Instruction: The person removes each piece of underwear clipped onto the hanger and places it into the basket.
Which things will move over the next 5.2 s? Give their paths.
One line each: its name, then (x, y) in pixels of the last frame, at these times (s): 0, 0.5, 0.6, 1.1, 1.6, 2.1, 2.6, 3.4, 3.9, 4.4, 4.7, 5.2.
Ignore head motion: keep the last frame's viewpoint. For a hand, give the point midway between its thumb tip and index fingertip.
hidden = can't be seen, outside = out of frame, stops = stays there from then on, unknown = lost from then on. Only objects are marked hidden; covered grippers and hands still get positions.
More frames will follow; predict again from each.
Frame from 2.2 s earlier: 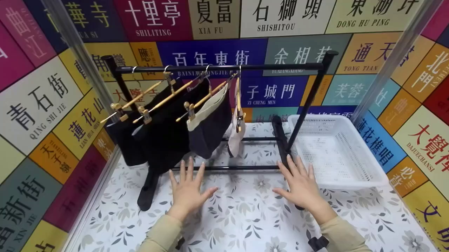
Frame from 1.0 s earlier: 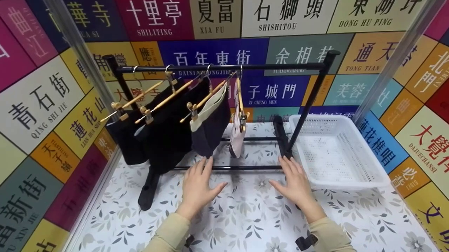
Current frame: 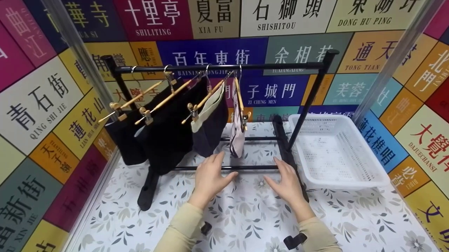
pink underwear with dark trim: (237, 135) (237, 135) (237, 135) (237, 135) (237, 135) (237, 112) (243, 125) (246, 127) (245, 124) (245, 122) (244, 125) (243, 133)
left hand: (235, 158) (240, 149) (241, 147) (248, 135) (252, 124) (247, 119) (236, 116) (231, 114) (228, 112) (225, 112) (223, 115) (220, 122)
right hand: (274, 164) (270, 162) (269, 162) (268, 161) (268, 161) (267, 158) (269, 153) (273, 147) (277, 142) (284, 120) (284, 117) (286, 116)

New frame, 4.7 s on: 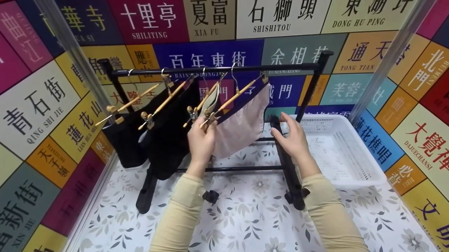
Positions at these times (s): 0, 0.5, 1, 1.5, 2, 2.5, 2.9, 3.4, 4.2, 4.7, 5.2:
wooden clip hanger: (237, 94) (237, 103) (246, 114) (254, 129) (255, 134) (255, 138) (255, 141) (254, 143) (252, 147) (252, 150) (253, 151)
pink underwear with dark trim: (241, 126) (240, 134) (245, 145) (251, 161) (251, 164) (253, 168) (255, 167) (255, 170) (256, 172) (255, 174) (255, 175)
left hand: (220, 117) (217, 124) (221, 132) (224, 142) (223, 145) (224, 149) stops
right hand: (281, 118) (283, 116) (290, 113) (295, 114) (296, 122) (297, 125) (298, 127) (297, 130) (296, 135) (296, 138) (297, 141)

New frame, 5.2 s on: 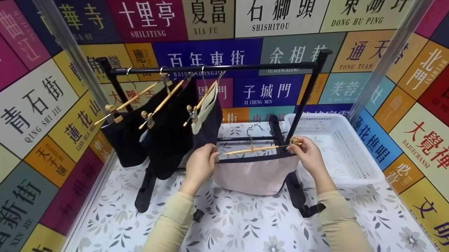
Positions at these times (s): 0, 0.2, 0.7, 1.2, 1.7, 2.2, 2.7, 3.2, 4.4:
left hand: (221, 147) (221, 147) (221, 147) (218, 148) (218, 150) (219, 150) (230, 149) (231, 152) (230, 156)

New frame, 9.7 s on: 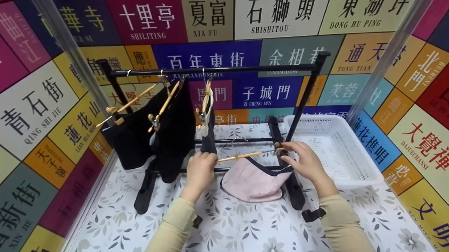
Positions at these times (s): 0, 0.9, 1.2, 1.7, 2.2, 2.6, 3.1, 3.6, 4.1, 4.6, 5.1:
wooden clip hanger: (237, 157) (231, 154) (228, 154) (226, 153) (225, 153) (226, 153) (226, 154) (226, 155) (226, 156) stops
left hand: (220, 158) (214, 155) (212, 156) (211, 156) (210, 157) (210, 157) (211, 157) (211, 158) (211, 159) stops
right hand: (286, 147) (278, 163) (270, 169) (260, 177) (257, 182) (256, 185) (256, 188) (258, 188) (259, 187) (262, 185) (268, 177)

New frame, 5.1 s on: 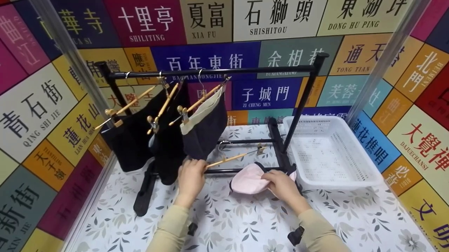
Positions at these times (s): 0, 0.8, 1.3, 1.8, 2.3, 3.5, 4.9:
wooden clip hanger: (224, 160) (222, 161) (226, 162) (231, 168) (237, 171) (242, 175) (240, 166)
pink underwear with dark trim: (256, 180) (275, 162) (298, 146) (315, 138) (323, 139) (316, 161) (316, 161)
left hand: (210, 163) (208, 164) (211, 166) (215, 170) (221, 172) (226, 175) (224, 167)
right hand: (267, 178) (291, 156) (315, 142) (333, 136) (340, 137) (340, 141) (323, 151)

